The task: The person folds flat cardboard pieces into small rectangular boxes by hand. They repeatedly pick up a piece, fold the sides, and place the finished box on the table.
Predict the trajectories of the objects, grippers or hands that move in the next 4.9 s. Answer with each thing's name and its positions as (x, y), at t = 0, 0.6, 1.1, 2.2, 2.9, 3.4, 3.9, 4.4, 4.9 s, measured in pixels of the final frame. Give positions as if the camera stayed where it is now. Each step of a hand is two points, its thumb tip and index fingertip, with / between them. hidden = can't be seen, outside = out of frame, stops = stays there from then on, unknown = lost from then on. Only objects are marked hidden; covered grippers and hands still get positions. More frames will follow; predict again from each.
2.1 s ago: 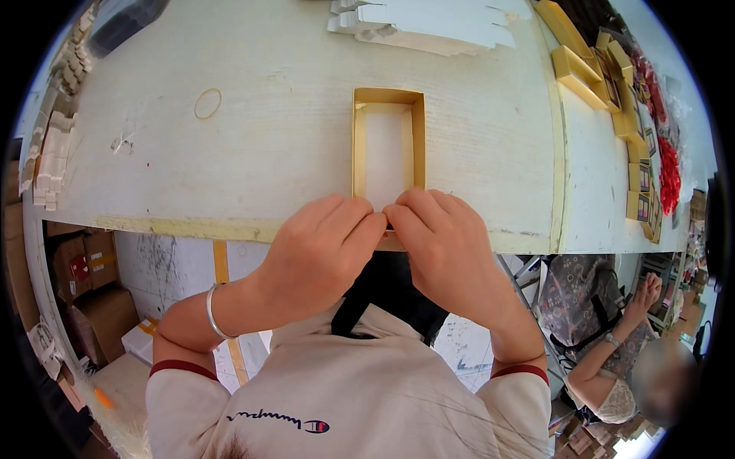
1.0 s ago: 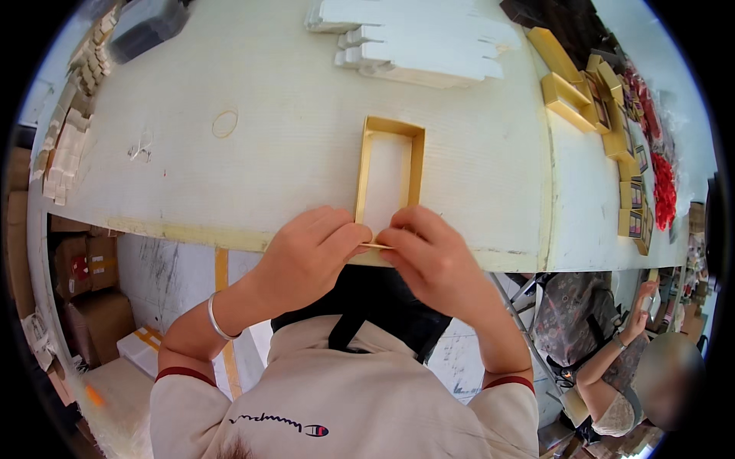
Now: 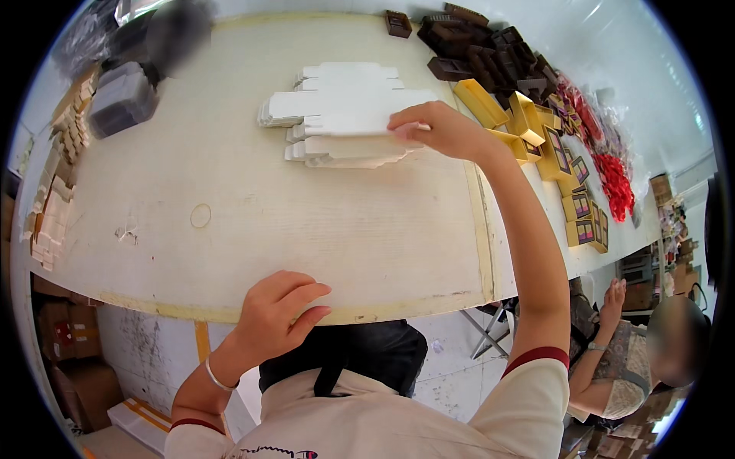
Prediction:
gold and white cardboard box: (350, 103) (343, 280) (343, 286) (340, 300) (332, 290) (332, 288) (339, 280) stops
left hand: (325, 307)/(324, 291) (333, 335)/(336, 327) (333, 335)/(337, 319) (337, 263)/(362, 244) (324, 340)/(315, 318) (315, 308)/(311, 290) (301, 286)/(334, 266) (309, 343)/(322, 318) (338, 322)/(334, 315)
right hand: (403, 141)/(404, 128) (383, 331)/(388, 324) (374, 329)/(366, 314) (368, 334)/(363, 321) (354, 330)/(354, 312) (367, 308)/(362, 300) (366, 323)/(358, 310) (357, 326)/(365, 317) (357, 325)/(344, 311)

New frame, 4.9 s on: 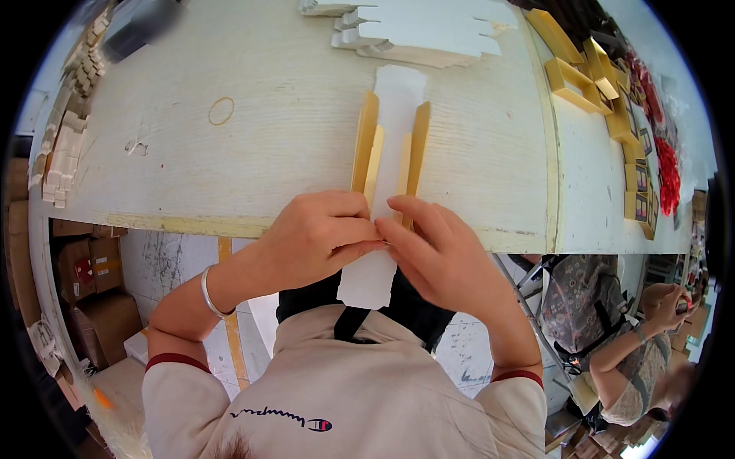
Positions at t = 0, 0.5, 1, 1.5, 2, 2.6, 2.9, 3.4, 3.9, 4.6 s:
gold and white cardboard box: (388, 184) (382, 185) (380, 175) (385, 180) (386, 181) (407, 183) (404, 180) (381, 188) (393, 171) (389, 162)
left hand: (376, 246)/(373, 237) (379, 267)/(379, 224) (378, 248)/(379, 225) (363, 247)/(365, 235) (354, 244)/(355, 233) (326, 223)/(338, 207) (331, 221)/(345, 205) (341, 229)/(353, 214) (339, 240)/(358, 231) (379, 227)/(387, 221)
right hand: (398, 252)/(387, 232) (397, 255)/(389, 237) (390, 236)/(395, 213) (386, 244)/(391, 239) (398, 247)/(395, 241) (392, 256)/(389, 243) (388, 257)/(385, 241) (410, 242)/(394, 211) (422, 248)/(405, 218) (412, 233)/(410, 212)

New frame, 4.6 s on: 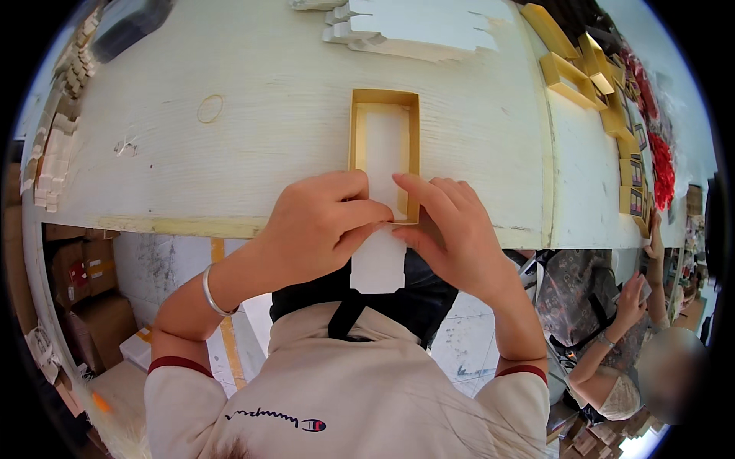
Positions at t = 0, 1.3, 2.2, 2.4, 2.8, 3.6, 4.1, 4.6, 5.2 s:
gold and white cardboard box: (384, 158) (385, 155) (386, 151) (386, 151) (388, 150) (385, 153) (398, 162) (596, 61) (596, 61)
left hand: (374, 224)/(382, 219) (378, 220)/(379, 182) (374, 210)/(378, 177) (369, 216)/(381, 186) (366, 212)/(369, 207) (359, 219)/(370, 205) (356, 224)/(360, 190) (403, 61)/(414, 20) (367, 19)/(388, 2)
right hand: (407, 230)/(405, 210) (406, 214)/(406, 188) (408, 215)/(402, 191) (406, 220)/(400, 196) (413, 223)/(408, 214) (395, 222)/(393, 216) (430, 241)/(420, 220) (550, 104)/(555, 71) (505, 134)/(520, 103)

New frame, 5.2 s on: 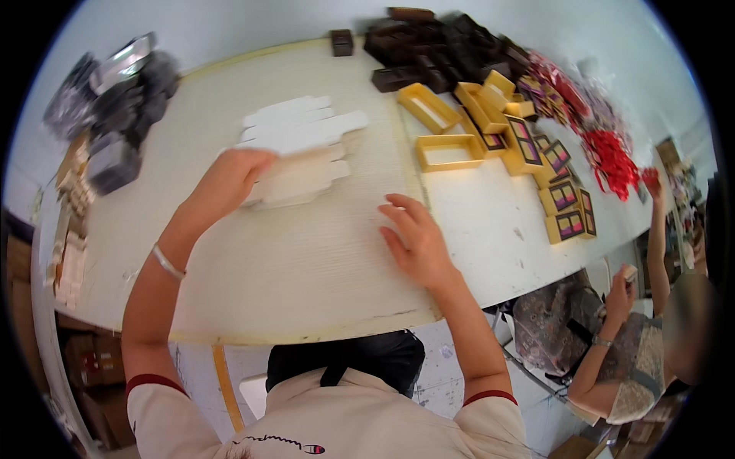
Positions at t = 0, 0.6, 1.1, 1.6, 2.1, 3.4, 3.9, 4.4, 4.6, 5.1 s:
gold and white cardboard box: (293, 143) (296, 307) (284, 305) (291, 309) (293, 305) (301, 297) (297, 316) (286, 312) (296, 314) (294, 301)
left hand: (255, 182)/(266, 162) (287, 342)/(301, 328) (293, 329)/(296, 323) (302, 350)/(294, 338) (289, 317)/(284, 317) (300, 293)/(305, 293) (290, 334)/(287, 327) (277, 284)/(277, 264) (278, 297)/(292, 277) (281, 327)/(297, 321)
right hand: (381, 233)/(381, 206) (344, 336)/(332, 316) (335, 334)/(321, 313) (331, 346)/(318, 330) (328, 322)/(336, 324) (317, 331)/(318, 308) (313, 340)/(323, 339) (342, 326)/(338, 324) (350, 320)/(335, 310) (307, 347)/(312, 334)

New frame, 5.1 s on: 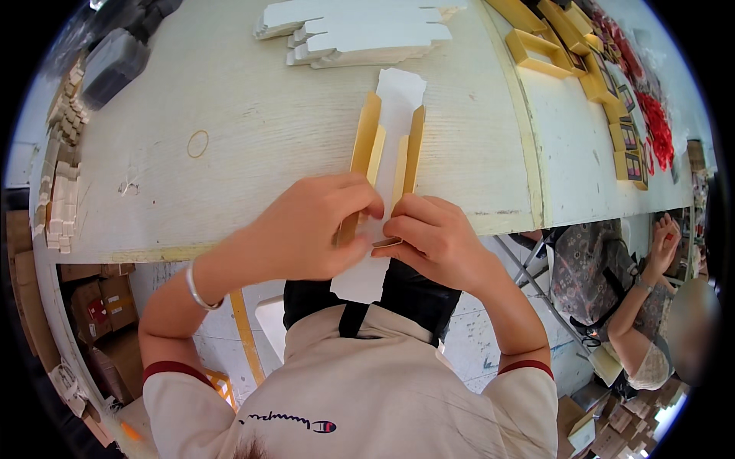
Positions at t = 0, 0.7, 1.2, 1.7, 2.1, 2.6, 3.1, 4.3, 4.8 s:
gold and white cardboard box: (385, 184) (377, 180) (370, 180) (371, 179) (370, 179) (375, 179) (398, 195) (388, 173) (382, 174)
left hand: (347, 228)/(374, 218) (379, 241)/(379, 232) (376, 254)/(379, 224) (383, 250)/(373, 230) (371, 252)/(368, 241) (362, 251)/(356, 237) (353, 247)/(340, 227) (378, 239)/(372, 230) (382, 239)/(386, 235)
right hand: (380, 256)/(392, 237) (404, 248)/(392, 226) (398, 247)/(391, 226) (397, 241)/(396, 219) (398, 246)/(396, 237) (397, 254)/(385, 240) (382, 261)/(375, 243) (410, 243)/(414, 226) (429, 252)/(413, 240)

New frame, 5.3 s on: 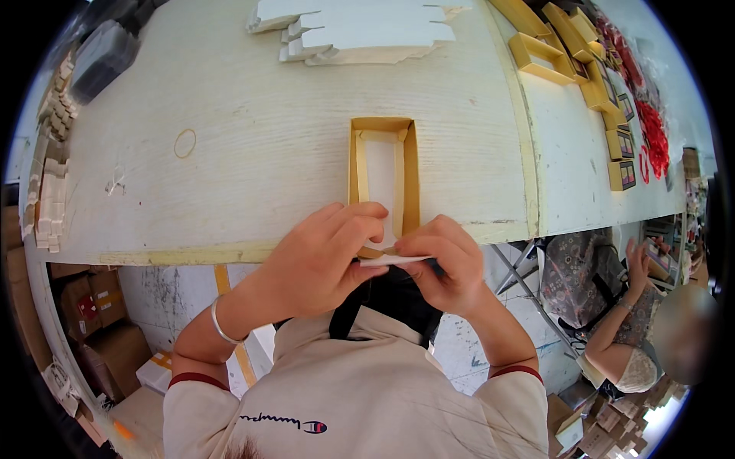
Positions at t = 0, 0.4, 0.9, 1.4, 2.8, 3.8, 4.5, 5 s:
gold and white cardboard box: (382, 187) (387, 183) (386, 180) (386, 183) (378, 190) (379, 196) (570, 43) hidden
left hand: (383, 266)/(382, 234) (379, 246)/(372, 222) (369, 251)/(371, 243) (365, 255)/(373, 242) (372, 125)/(378, 127) (305, 202)/(343, 125) (317, 290)/(325, 204) unknown
right hand: (393, 259)/(398, 240) (403, 244)/(407, 218) (400, 249)/(398, 235) (412, 256)/(402, 247) (397, 257)/(389, 232) (430, 252)/(447, 176) (558, 126)/(607, 74) (402, 63)/(404, 18)

